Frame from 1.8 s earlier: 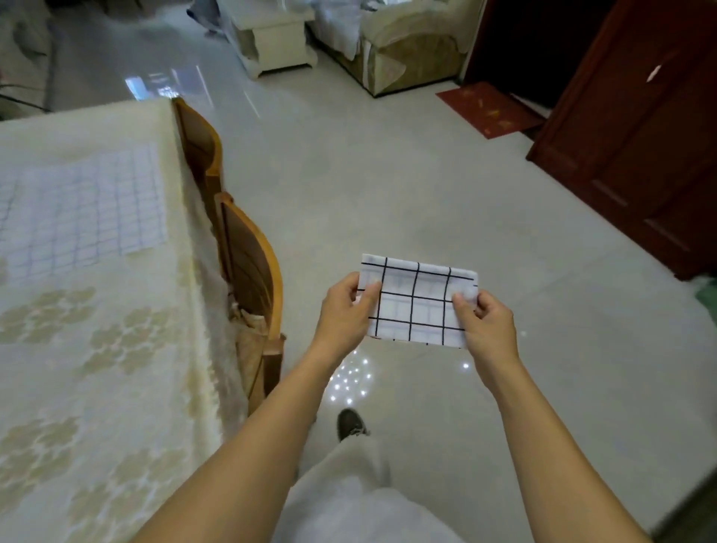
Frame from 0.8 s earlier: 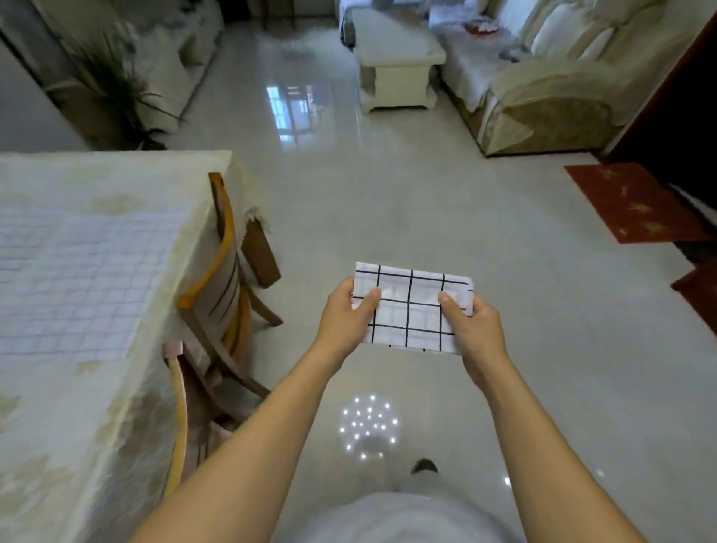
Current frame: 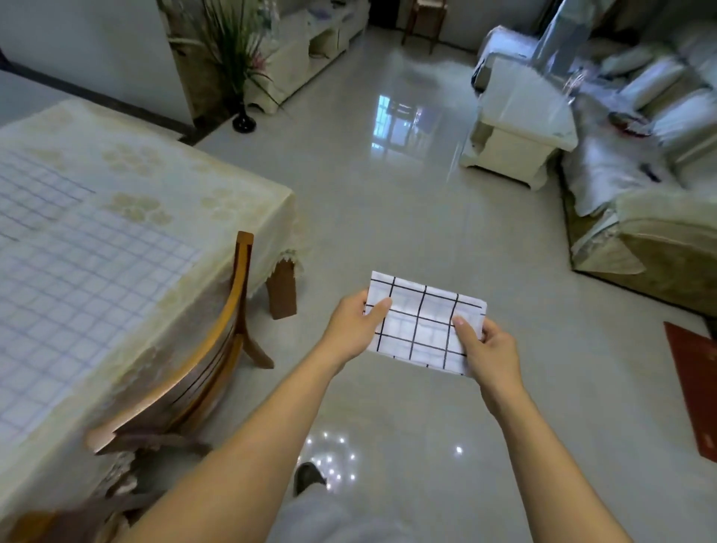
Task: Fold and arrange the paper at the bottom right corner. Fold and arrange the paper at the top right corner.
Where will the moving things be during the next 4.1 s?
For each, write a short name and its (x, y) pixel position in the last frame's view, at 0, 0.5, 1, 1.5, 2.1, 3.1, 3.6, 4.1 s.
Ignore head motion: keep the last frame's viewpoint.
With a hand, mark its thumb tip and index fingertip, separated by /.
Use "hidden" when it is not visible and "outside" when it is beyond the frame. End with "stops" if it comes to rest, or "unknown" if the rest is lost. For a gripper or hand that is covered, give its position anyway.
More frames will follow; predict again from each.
small folded grid paper: (423, 324) (364, 217) (349, 129) (309, 74) (222, 76) (180, 130) (191, 159) (193, 155)
left hand: (386, 299)/(394, 299) (334, 208)/(339, 209) (317, 118)/(321, 138) (277, 69)/(286, 83) (189, 79)/(205, 92) (179, 165)/(186, 167) (211, 196)/(203, 195) (208, 183)/(205, 201)
right hand: (457, 319)/(452, 322) (387, 211)/(387, 228) (364, 131)/(366, 134) (324, 72)/(326, 77) (230, 83)/(233, 86) (175, 140)/(178, 142) (187, 165)/(191, 163) (191, 180)/(185, 180)

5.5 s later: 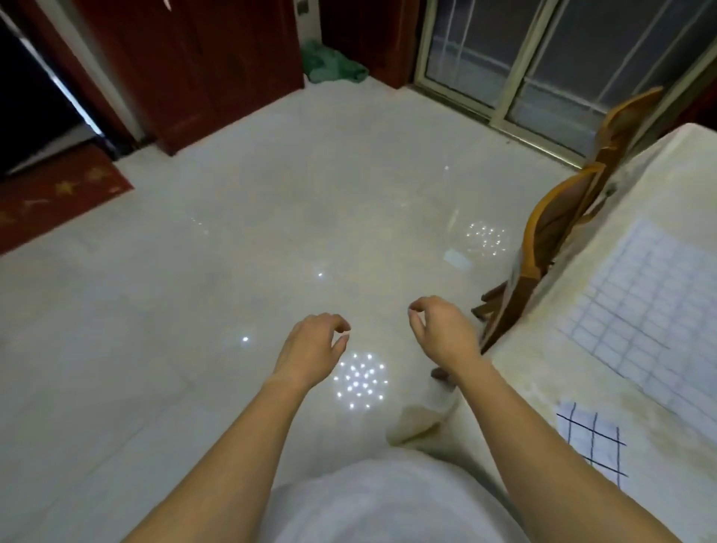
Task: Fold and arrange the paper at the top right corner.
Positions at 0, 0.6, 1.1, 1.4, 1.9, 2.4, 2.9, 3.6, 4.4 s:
left hand: (345, 333)/(346, 326) (304, 203)/(299, 196) (376, 139)/(375, 135) (409, 93)/(413, 92) (491, 66)/(495, 68) (547, 46)/(543, 52) (624, 13)/(625, 18) outside outside
right hand: (411, 312)/(412, 310) (351, 197)/(361, 196) (404, 140)/(415, 145) (433, 92)/(445, 100) (516, 71)/(521, 83) (570, 45)/(576, 56) (639, 14)/(645, 27) outside outside

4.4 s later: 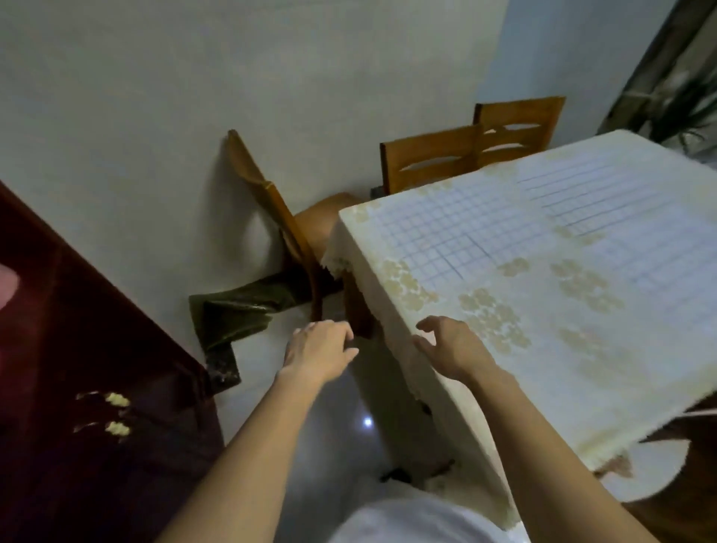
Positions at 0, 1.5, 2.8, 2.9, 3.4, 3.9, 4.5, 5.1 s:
white grid paper sheet: (667, 274) (667, 274) (657, 276) (654, 277) (656, 279) (602, 310) (539, 334) (512, 332)
left hand: (358, 345)/(352, 331) (558, 277)/(590, 255) (540, 289)/(573, 269) (547, 291)/(575, 271) (569, 298)/(584, 284) (511, 321)/(516, 330) (529, 290)/(540, 265) (511, 278)/(520, 259)
right hand: (413, 335)/(418, 328) (575, 289)/(609, 291) (535, 301)/(572, 303) (524, 306)/(558, 312) (539, 320)/(562, 329) (566, 297)/(600, 303) (503, 341)/(552, 328) (494, 322)/(540, 317)

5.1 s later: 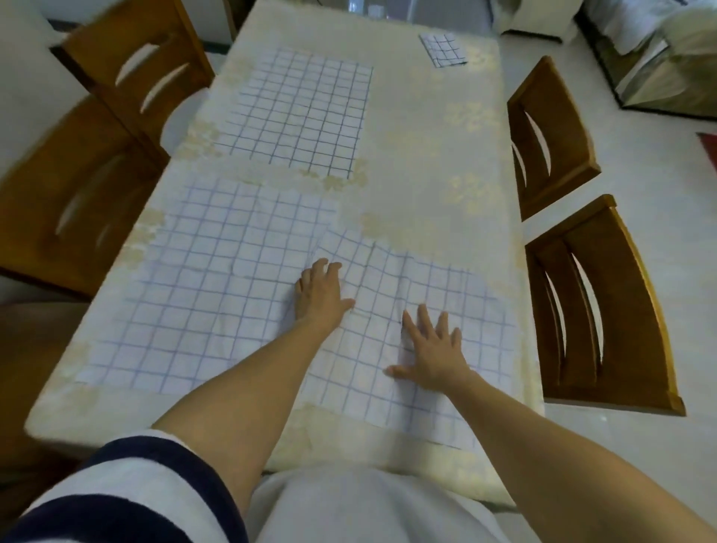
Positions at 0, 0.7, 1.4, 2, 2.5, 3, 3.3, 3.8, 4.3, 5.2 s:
white grid paper sheet: (394, 341) (373, 332) (375, 330) (375, 330) (375, 330) (375, 330) (375, 330) (375, 330) (380, 327) (381, 326)
left hand: (350, 296)/(337, 263) (375, 326)/(387, 284) (394, 357)/(414, 294) (387, 309)/(378, 272) (386, 291)/(377, 257) (370, 278)/(360, 246) (368, 328)/(365, 293) (364, 337)/(353, 290) (371, 363)/(374, 279) (379, 366)/(375, 276)
right hand: (386, 367)/(406, 311) (447, 302)/(474, 276) (441, 285)/(462, 257) (407, 297)/(427, 270) (393, 289)/(402, 262) (409, 285)/(423, 260) (371, 342)/(385, 311) (448, 345)/(478, 325) (472, 322)/(491, 330) (480, 301)/(478, 281)

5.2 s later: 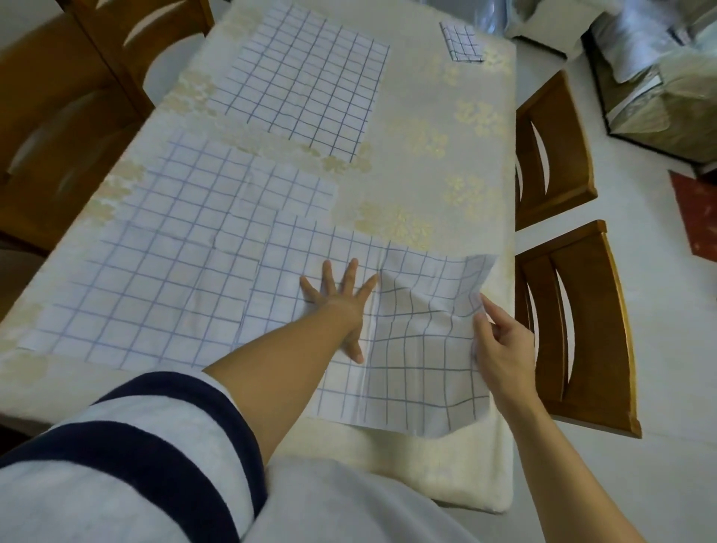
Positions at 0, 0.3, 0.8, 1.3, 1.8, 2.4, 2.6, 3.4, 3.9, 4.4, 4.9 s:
white grid paper sheet: (370, 322) (358, 323) (304, 312) (300, 317) (299, 317) (301, 320) (304, 316) (368, 350) (364, 331) stops
left hand: (362, 363)/(369, 269) (364, 347)/(363, 264) (259, 285)/(254, 249) (245, 273)/(252, 246) (249, 281)/(249, 247) (265, 260)/(266, 239) (342, 311)/(378, 303) (363, 260)/(356, 254) (325, 263)/(310, 244) (348, 301)/(344, 267) (355, 323)/(353, 288)
right hand: (478, 312)/(477, 291) (429, 282)/(431, 253) (283, 274)/(285, 242) (285, 304)/(300, 264) (291, 310)/(309, 268) (354, 323)/(365, 333) (349, 331)/(360, 343) (428, 336)/(431, 340) (452, 295)/(466, 279) (396, 320)/(414, 295) (362, 332)/(375, 306)

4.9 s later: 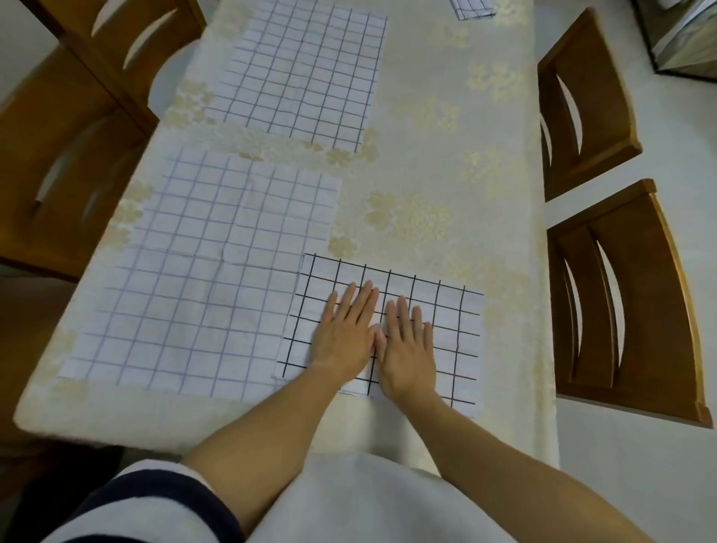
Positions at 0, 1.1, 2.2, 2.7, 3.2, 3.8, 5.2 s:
white grid paper sheet: (383, 334) (383, 334) (390, 334) (411, 342) (406, 339) (346, 338) (364, 345)
left hand: (374, 322)/(368, 286) (380, 342)/(389, 281) (379, 361)/(387, 275) (392, 366)/(405, 281) (399, 365)/(404, 272) (337, 292)/(334, 263) (402, 324)/(418, 315)
right hand: (382, 331)/(394, 302) (461, 312)/(510, 303) (466, 365)/(465, 379) (502, 362)/(492, 359) (470, 349)/(465, 312) (363, 328)/(382, 275) (401, 357)/(413, 360)

